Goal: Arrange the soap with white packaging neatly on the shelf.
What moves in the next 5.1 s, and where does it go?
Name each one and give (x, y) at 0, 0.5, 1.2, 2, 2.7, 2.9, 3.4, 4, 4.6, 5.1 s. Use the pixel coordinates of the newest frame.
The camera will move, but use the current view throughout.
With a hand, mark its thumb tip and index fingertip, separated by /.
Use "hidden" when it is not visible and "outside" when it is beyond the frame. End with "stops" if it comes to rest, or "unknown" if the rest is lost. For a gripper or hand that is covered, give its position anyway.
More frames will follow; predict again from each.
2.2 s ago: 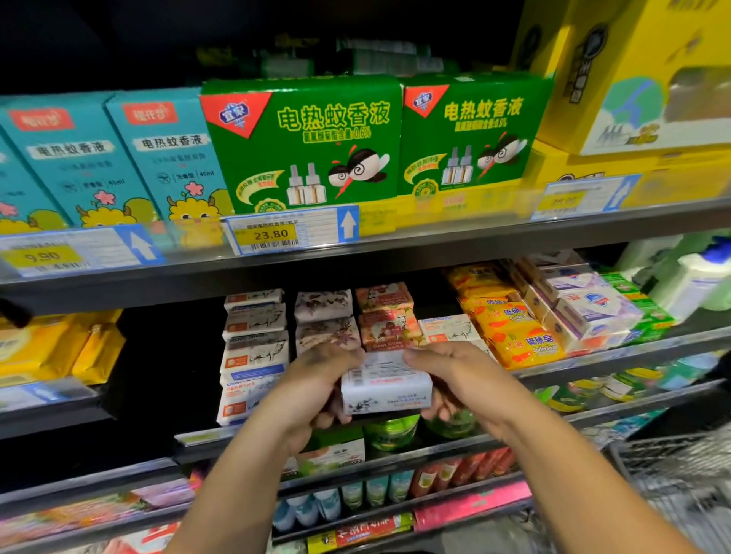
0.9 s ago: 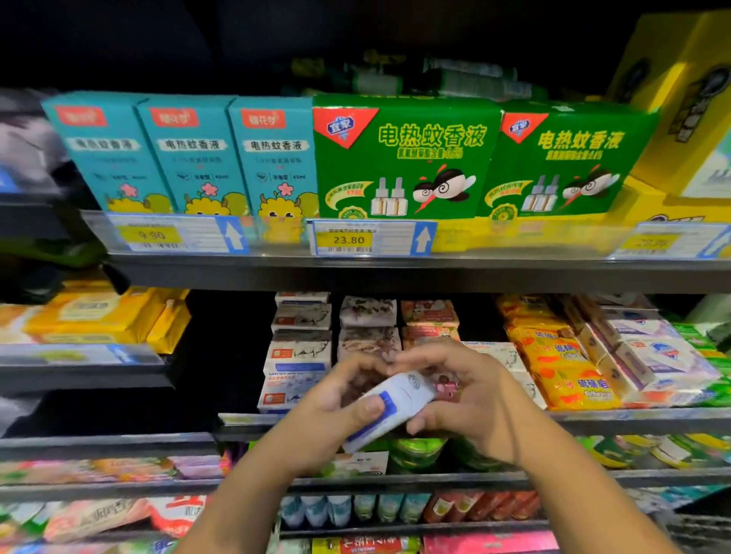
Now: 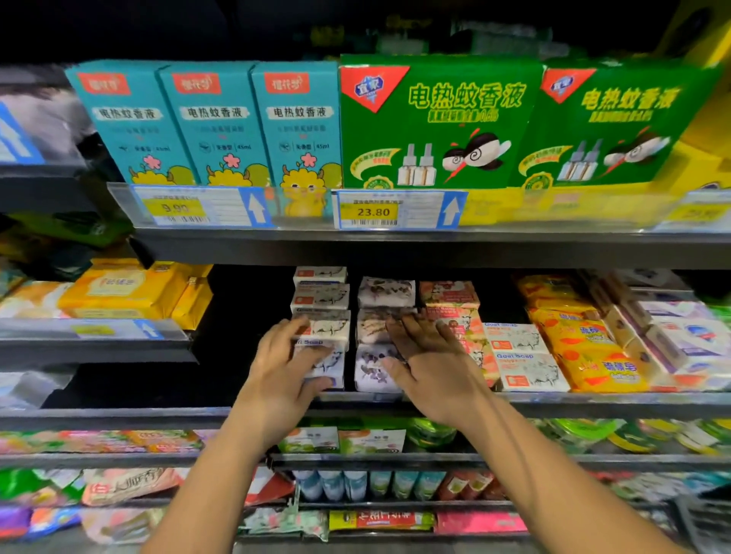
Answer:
white Goat Soap box: (515, 339) (515, 339) (512, 339) (533, 328) (601, 368) (596, 362) (599, 389) (562, 351) (596, 356) (587, 369)
left hand: (330, 377)/(328, 350) (361, 337)/(348, 357) (517, 349)/(484, 303) (508, 347)/(490, 302) (610, 395)/(591, 346) (646, 385)/(562, 349) (616, 448)/(592, 368) (548, 337)/(525, 338) (619, 384)/(596, 327) (613, 381)/(561, 334)
right hand: (386, 353)/(390, 317) (454, 345)/(444, 329) (523, 364)/(505, 314) (536, 327)/(531, 306) (614, 332)/(580, 343) (636, 343)/(583, 348) (608, 366)/(595, 375) (606, 363)/(583, 335) (615, 358)/(575, 340) (603, 423)/(577, 380)

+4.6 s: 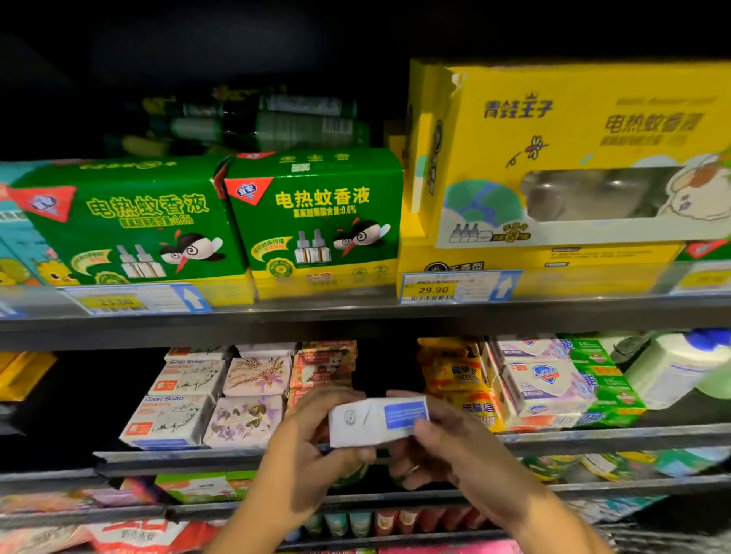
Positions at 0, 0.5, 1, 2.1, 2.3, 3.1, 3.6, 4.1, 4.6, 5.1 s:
white Goat Soap box: (378, 420) (376, 431) (373, 440) (356, 419) (324, 411) (193, 364) (189, 363) (178, 371) stops
left hand: (380, 454)/(372, 394) (373, 452)/(352, 398) (376, 483)/(350, 421) (350, 473)/(354, 388) (329, 439)/(326, 365) (171, 379)/(195, 354) (203, 367)/(215, 351) (364, 410)/(363, 360) (365, 410)/(360, 357) (366, 435)/(364, 357)
right hand: (398, 421)/(387, 397) (384, 488)/(386, 438) (380, 469)/(377, 405) (371, 437)/(377, 387) (336, 436)/(338, 383) (266, 402)/(292, 359) (306, 379)/(297, 377) (394, 415)/(398, 380) (412, 415)/(409, 398) (411, 412)/(412, 389)

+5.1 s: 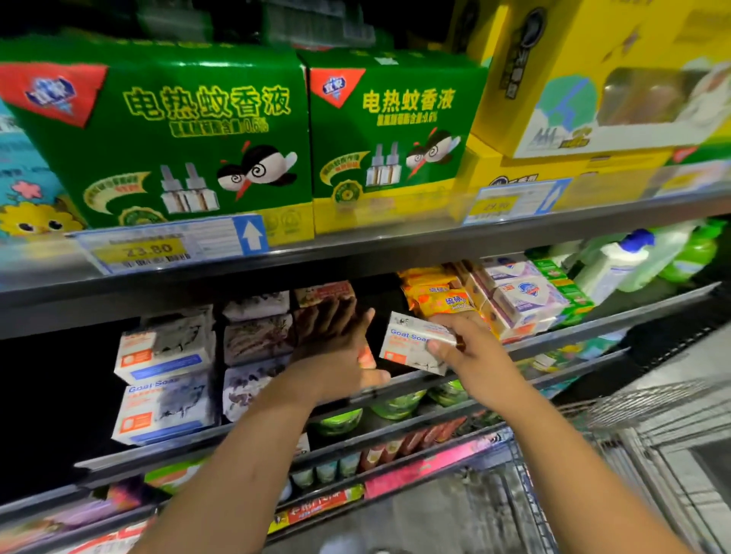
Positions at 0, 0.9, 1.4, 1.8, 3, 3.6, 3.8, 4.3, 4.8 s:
white Goat Soap box: (417, 343) (443, 369) (438, 362) (440, 356) (453, 337) (451, 327) (441, 343) (451, 314) (442, 329)
left hand: (391, 372)/(371, 301) (408, 356)/(393, 334) (414, 372)/(399, 337) (413, 351)/(392, 326) (421, 373)/(410, 330) (416, 336)/(398, 307) (413, 316)/(402, 328) (454, 327)/(429, 275) (415, 342)/(418, 311)
right hand: (433, 340)/(428, 320) (424, 363)/(412, 337) (436, 322)/(412, 334) (428, 337)/(418, 322) (449, 349)/(458, 299) (457, 329)/(450, 290) (444, 317)/(438, 341) (448, 341)/(450, 298) (451, 353)/(451, 316)

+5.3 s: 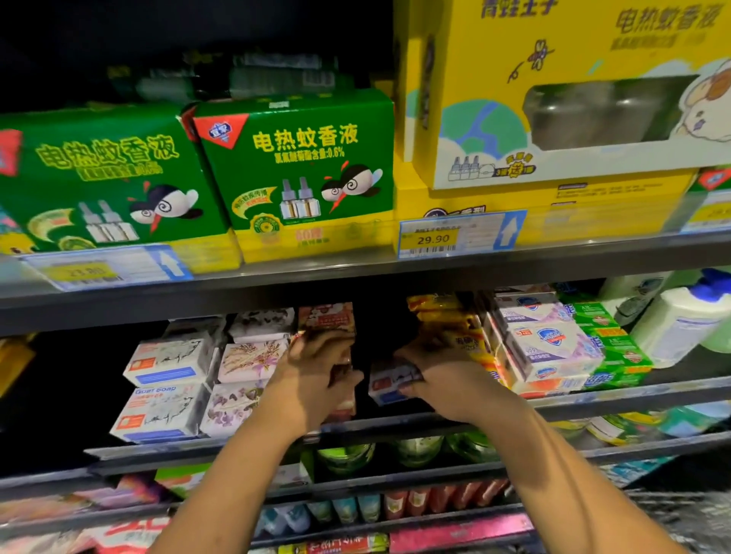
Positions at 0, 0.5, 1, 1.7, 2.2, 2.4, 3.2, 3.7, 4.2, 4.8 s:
white Goat Soap box: (171, 359) (171, 359) (171, 359) (167, 358) (290, 345) (297, 347) (356, 336) (380, 356) stops
white Goat Soap box: (394, 382) (373, 391) (387, 396) stops
white Goat Soap box: (197, 309) (197, 309) (197, 309) (197, 309) (208, 310) (212, 305) (266, 319) (355, 318) (394, 311) (394, 324)
left hand: (363, 373)/(353, 334) (345, 369)/(344, 332) (275, 371)/(278, 354) (150, 426)/(137, 395) (222, 313)/(195, 287) (238, 302)/(201, 284) (290, 344)/(264, 324) (375, 325)/(344, 281) (409, 324)/(364, 279) (382, 347)/(376, 345)
right hand: (399, 383)/(391, 348) (381, 380)/(373, 368) (323, 349)/(320, 341) (182, 372)/(176, 344) (297, 360)/(293, 333) (301, 362)/(299, 328) (361, 353)/(363, 331) (392, 368)/(394, 341) (401, 355)/(410, 299) (401, 346)/(408, 323)

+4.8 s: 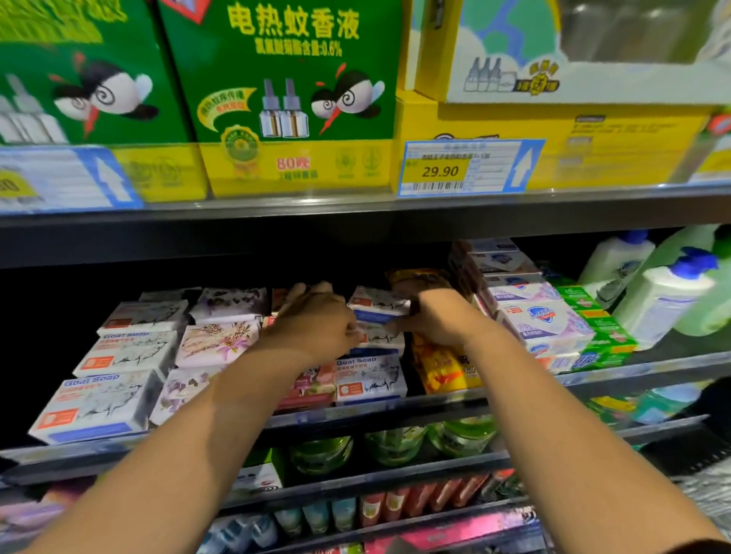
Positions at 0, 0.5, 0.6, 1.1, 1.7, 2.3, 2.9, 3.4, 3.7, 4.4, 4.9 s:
white Goat Soap box: (128, 353) (128, 353) (128, 353) (128, 353) (119, 345) (107, 349) (121, 347) (305, 269) (368, 293) stops
white Goat Soap box: (379, 303) (361, 319) (351, 320) (355, 311) stops
white Goat Soap box: (144, 316) (144, 316) (144, 316) (144, 316) (144, 316) (141, 311) (188, 277) (388, 338) (387, 373) (376, 371) (367, 370)
left hand: (366, 328)/(359, 328) (362, 361)/(339, 368) (356, 361)/(353, 360) (292, 346)/(291, 306) (135, 352)/(103, 337) (96, 336)/(100, 314) (135, 365)/(134, 314) (324, 294)/(313, 253) (379, 306)/(366, 283) (369, 288)/(372, 283) (359, 308)/(363, 299)
right hand: (386, 327)/(392, 306) (379, 315)/(386, 311) (376, 310)/(373, 308) (369, 310)/(378, 304) (181, 317)/(182, 298) (163, 329)/(159, 305) (208, 292)/(211, 262) (407, 363)/(405, 321) (409, 394)/(393, 359) (386, 390)/(378, 341) (377, 378)/(379, 348)

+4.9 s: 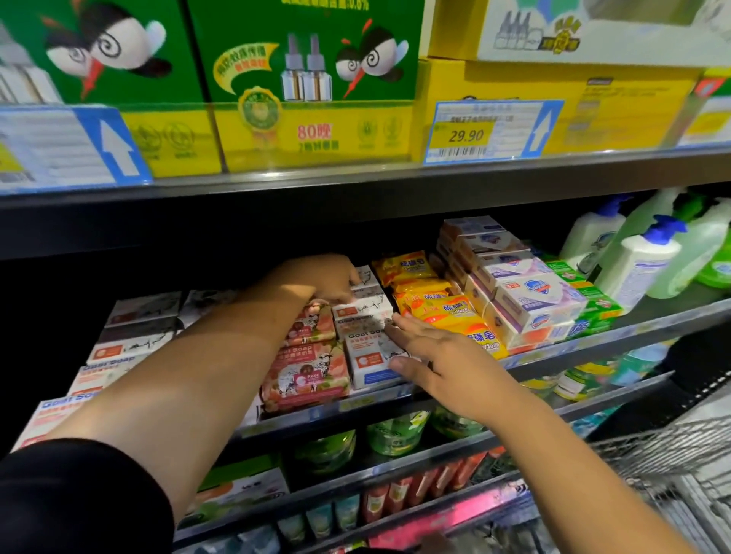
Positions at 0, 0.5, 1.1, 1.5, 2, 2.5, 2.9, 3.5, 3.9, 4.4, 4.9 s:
white Goat Soap box: (363, 278) (349, 279) (328, 282) hidden hidden hidden hidden hidden hidden hidden hidden
white Goat Soap box: (48, 420) (48, 420) (43, 443) (51, 433) (40, 426) (32, 412) (46, 403) (183, 289) (340, 275) (371, 277) (360, 276)
white Goat Soap box: (144, 308) (144, 308) (144, 308) (141, 310) (147, 307) (142, 306) (143, 303) (319, 269) (390, 308) (372, 315) (362, 318)
left hand: (356, 298)/(358, 289) (270, 333)/(265, 298) (86, 467)/(72, 392) (97, 445)/(83, 377) (96, 438)/(78, 372) (93, 421)/(74, 364) (97, 412)/(80, 347) (215, 302)/(200, 282) (342, 283)/(318, 260) (365, 291)/(361, 274) (348, 289)/(350, 282)
right hand: (390, 362)/(385, 335) (296, 317)/(295, 296) (147, 345)/(146, 314) (141, 315)/(148, 286) (162, 328)/(166, 301) (163, 329)/(130, 293) (153, 318)/(141, 294) (328, 289)/(326, 276) (394, 319)/(391, 298) (364, 338)/(376, 310) (372, 328)/(381, 283)

